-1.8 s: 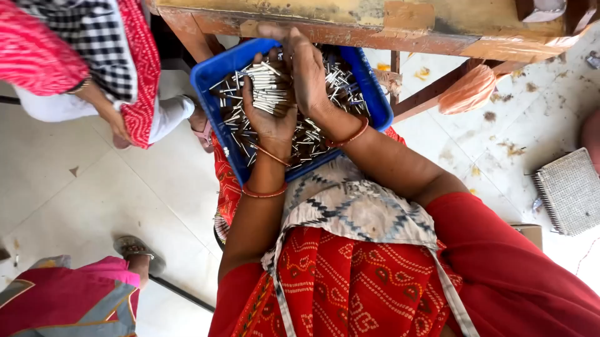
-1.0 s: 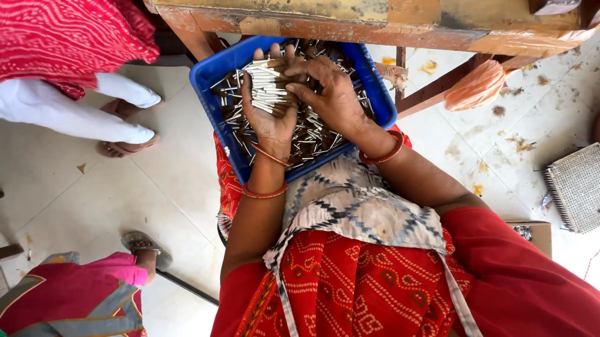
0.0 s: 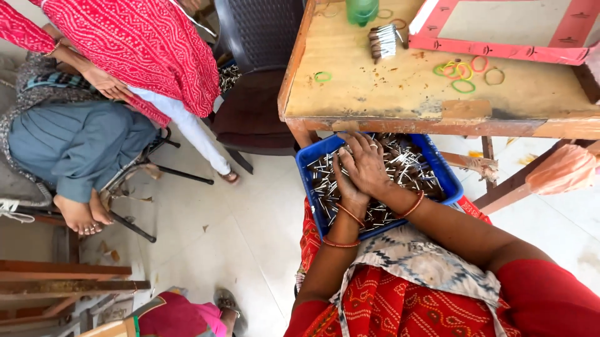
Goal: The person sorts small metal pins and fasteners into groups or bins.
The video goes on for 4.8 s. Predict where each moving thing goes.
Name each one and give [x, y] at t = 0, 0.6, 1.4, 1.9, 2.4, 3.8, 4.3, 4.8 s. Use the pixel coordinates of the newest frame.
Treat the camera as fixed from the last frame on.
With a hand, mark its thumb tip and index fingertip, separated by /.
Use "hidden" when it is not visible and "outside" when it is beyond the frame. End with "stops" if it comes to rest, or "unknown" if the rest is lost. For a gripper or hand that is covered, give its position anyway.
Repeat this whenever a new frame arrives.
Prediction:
left hand: [331, 144]/[345, 126] [332, 157]/[344, 139] [346, 161]/[360, 149] [327, 160]/[337, 141] [340, 159]/[351, 149] [342, 161]/[354, 150] [337, 158]/[346, 139] [338, 166]/[342, 146]
right hand: [343, 152]/[341, 136] [339, 166]/[339, 152] [347, 150]/[340, 140] [338, 169]/[337, 152] [342, 157]/[338, 149] [343, 152]/[336, 143] [341, 166]/[336, 154] [339, 165]/[334, 148]

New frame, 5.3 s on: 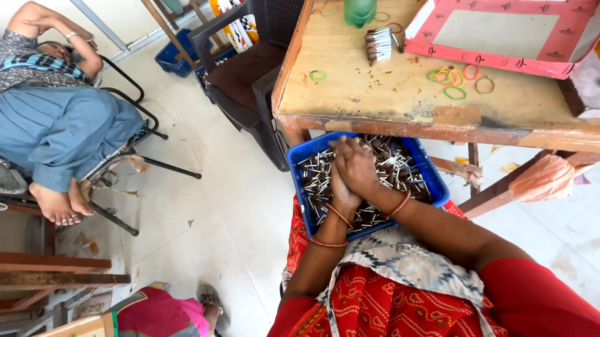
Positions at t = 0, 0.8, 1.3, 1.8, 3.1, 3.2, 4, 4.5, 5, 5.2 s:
left hand: [335, 155]/[353, 141] [320, 156]/[331, 135] [341, 156]/[356, 147] [325, 154]/[336, 134] [340, 159]/[357, 149] [335, 155]/[348, 140] [322, 157]/[334, 139] [335, 152]/[348, 133] [338, 158]/[354, 144] [333, 162]/[342, 144]
right hand: [341, 153]/[335, 141] [329, 171]/[328, 148] [342, 144]/[335, 135] [331, 162]/[326, 146] [338, 148]/[333, 135] [340, 155]/[335, 140] [327, 170]/[323, 153] [335, 153]/[329, 140] [340, 158]/[333, 146] [331, 163]/[325, 147]

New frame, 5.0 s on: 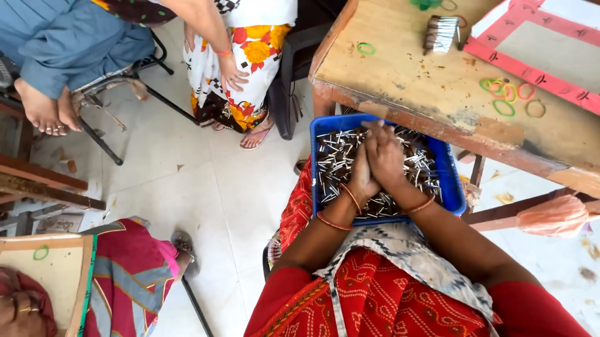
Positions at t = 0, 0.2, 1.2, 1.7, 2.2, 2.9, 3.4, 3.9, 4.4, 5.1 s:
left hand: [364, 138]/[382, 129] [360, 141]/[372, 124] [355, 130]/[370, 116] [359, 146]/[379, 143] [361, 135]/[377, 122] [356, 128]/[370, 113] [354, 131]/[369, 115] [356, 135]/[381, 130] [352, 134]/[370, 119] [356, 129]/[370, 115]
right hand: [372, 137]/[368, 123] [363, 139]/[362, 122] [360, 147]/[362, 125] [369, 129]/[370, 113] [356, 141]/[356, 127] [359, 136]/[360, 118] [362, 128]/[365, 109] [371, 125]/[373, 110] [360, 139]/[367, 118] [365, 136]/[369, 120]

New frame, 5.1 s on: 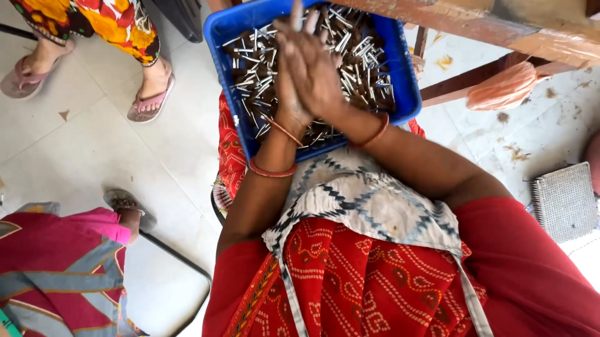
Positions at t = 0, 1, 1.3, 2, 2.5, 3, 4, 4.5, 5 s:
bunch of small metal tubes with brown bristles: hidden hidden hidden hidden hidden [317, 74] [296, 81] [292, 74] [297, 76]
left hand: [273, 46]/[286, 15] [257, 45]/[275, 13] [273, 48]/[291, 15] [281, 39]/[315, 23] [266, 44]/[290, 12] [276, 42]/[333, 41] [313, 77]/[316, 63] [309, 68]/[309, 51] [307, 72]/[312, 52]
right hand: [288, 55]/[287, 26] [280, 44]/[276, 15] [281, 66]/[273, 42] [290, 42]/[283, 24] [275, 60]/[278, 24] [375, 13]/[316, 27] [332, 63]/[319, 51] [318, 79]/[309, 60] [309, 83]/[302, 65]

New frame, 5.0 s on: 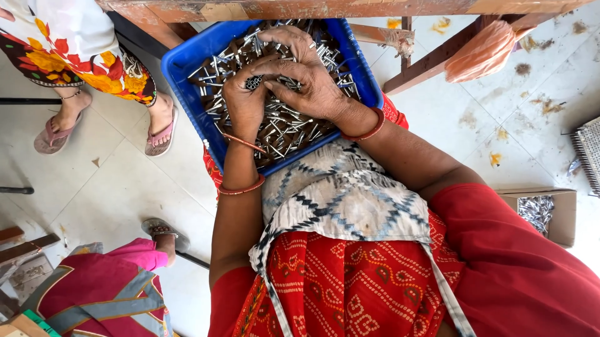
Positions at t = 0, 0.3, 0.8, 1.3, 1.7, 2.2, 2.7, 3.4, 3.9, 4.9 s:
bunch of small metal tubes with brown bristles: [260, 82] [256, 82] [249, 72] [257, 70] [257, 72] [258, 76] [255, 73] [263, 83] [262, 85] [253, 75]
right hand: [270, 87]/[255, 72] [266, 88]/[267, 74] [275, 70]/[276, 62] [281, 60]/[279, 46] [280, 65]/[281, 53] [283, 71]/[289, 65] [284, 60]/[281, 43] [269, 90]/[263, 73] [267, 95]/[262, 77] [280, 69]/[276, 51]

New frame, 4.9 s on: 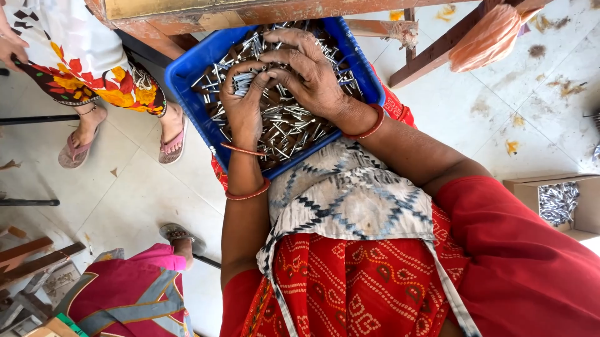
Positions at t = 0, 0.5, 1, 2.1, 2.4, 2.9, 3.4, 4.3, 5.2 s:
bunch of small metal tubes with brown bristles: [245, 83] [246, 82] [247, 82] [256, 87] [264, 92] [242, 80] [249, 84] [257, 82] [257, 89]
left hand: [267, 73]/[260, 65] [268, 71]/[264, 62] [270, 72]/[263, 62] [257, 83]/[244, 42] [263, 79]/[228, 37] [251, 70]/[238, 46] [262, 75]/[264, 59] [276, 78]/[272, 69] [268, 85]/[274, 65]
right hand: [271, 75]/[265, 58] [271, 74]/[274, 62] [278, 77]/[281, 69] [266, 94]/[256, 71] [263, 100]/[255, 83] [274, 71]/[280, 71] [278, 66]/[277, 60] [283, 54]/[293, 62] [287, 78]/[291, 70]

